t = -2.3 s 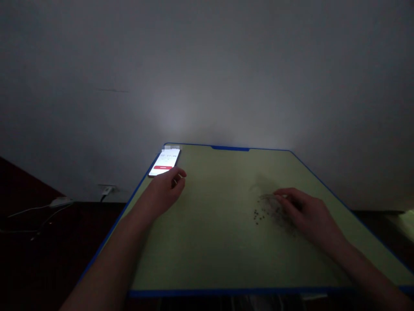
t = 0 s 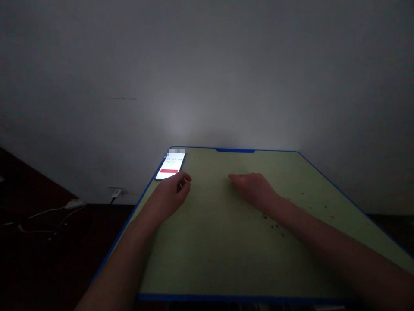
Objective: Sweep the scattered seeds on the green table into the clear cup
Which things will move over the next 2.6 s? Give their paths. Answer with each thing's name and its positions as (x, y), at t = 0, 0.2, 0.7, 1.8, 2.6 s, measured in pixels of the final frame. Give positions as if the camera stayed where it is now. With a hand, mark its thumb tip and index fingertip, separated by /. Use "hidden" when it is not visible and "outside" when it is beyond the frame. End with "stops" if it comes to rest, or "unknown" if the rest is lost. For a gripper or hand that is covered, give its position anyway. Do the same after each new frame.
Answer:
small clear plastic bag: (237, 189) (232, 215) (264, 255) (278, 280) (275, 277)
right hand: (237, 184)/(232, 184) (238, 211)/(225, 210) (280, 256)/(255, 254) (273, 267)/(262, 267) (282, 267)/(268, 269)

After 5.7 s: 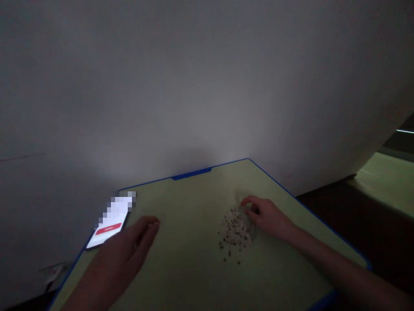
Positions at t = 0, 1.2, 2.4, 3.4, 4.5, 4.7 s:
small clear plastic bag: (246, 222) (244, 201) (243, 212) (244, 211) (246, 214) (261, 216)
pile of mixed seeds: (235, 232) (226, 231) (230, 229) (230, 227) (233, 227) (233, 225)
left hand: (147, 241)/(149, 234) (182, 243)/(172, 214) unknown
right hand: (246, 210)/(240, 207) (241, 189)/(237, 189) (243, 202)/(238, 200) (243, 201)/(239, 197) (240, 203)/(237, 200) (253, 204)/(250, 201)

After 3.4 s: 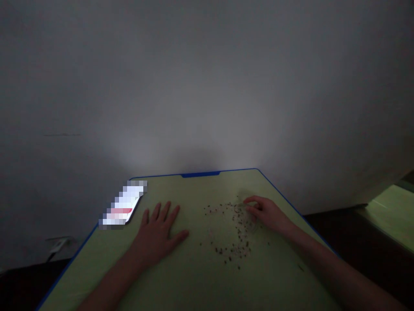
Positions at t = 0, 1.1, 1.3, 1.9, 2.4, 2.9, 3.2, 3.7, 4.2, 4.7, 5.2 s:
small clear plastic bag: (248, 218) (250, 221) (265, 226) (299, 242) (293, 257) (308, 256) (299, 256) (295, 239) (279, 238) (275, 245) (277, 255)
right hand: (249, 208)/(245, 204) (246, 209)/(243, 206) (259, 213)/(255, 209) (296, 233)/(289, 228) (287, 244)/(280, 243) (300, 242)/(293, 240) (293, 242)/(285, 238) (291, 226)/(288, 228) (271, 227)/(267, 230) (265, 234)/(261, 238) (268, 246)/(266, 252)

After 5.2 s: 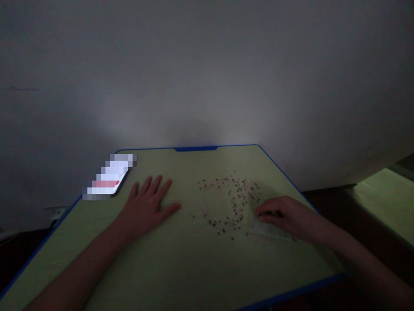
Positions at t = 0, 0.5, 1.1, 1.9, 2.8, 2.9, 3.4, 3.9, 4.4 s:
small clear plastic bag: (268, 228) (269, 233) (275, 238) (246, 270) (287, 240) (291, 250) (245, 249) (240, 297) (281, 253)
right hand: (261, 219)/(258, 225) (262, 222)/(257, 225) (266, 225)/(261, 226) (235, 256)/(234, 262) (279, 228)/(273, 228) (282, 232)/(276, 233) (240, 238)/(233, 236) (231, 285)/(234, 294) (272, 236)/(265, 235)

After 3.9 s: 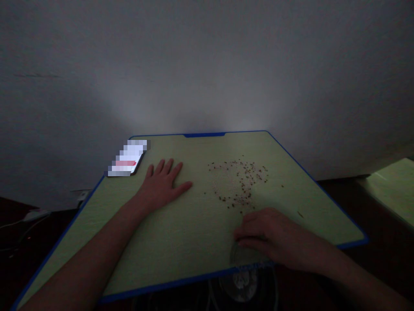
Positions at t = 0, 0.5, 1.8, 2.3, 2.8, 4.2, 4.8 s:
small clear plastic bag: (247, 255) (286, 224) (239, 175) (226, 179) (195, 181) (194, 184) (187, 189)
pile of mixed seeds: (240, 182) (240, 182) (233, 187) (223, 192) (222, 180) stops
right hand: (240, 246)/(242, 253) (277, 209)/(270, 210) (241, 165)/(238, 165) (227, 169)/(226, 168) (196, 168)/(196, 167) (185, 172)/(187, 178) (182, 176)/(182, 182)

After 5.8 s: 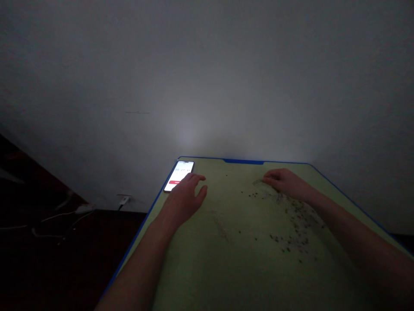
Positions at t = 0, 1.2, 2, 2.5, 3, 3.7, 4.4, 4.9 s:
small clear plastic bag: (266, 188) (224, 207) (274, 221) (261, 220) (231, 212) (251, 206) (261, 218) (264, 225)
right hand: (262, 179)/(264, 186) (220, 199)/(221, 202) (272, 208)/(267, 209) (262, 208)/(258, 210) (233, 200)/(229, 200) (252, 194)/(248, 194) (258, 202)/(253, 200) (263, 210)/(257, 209)

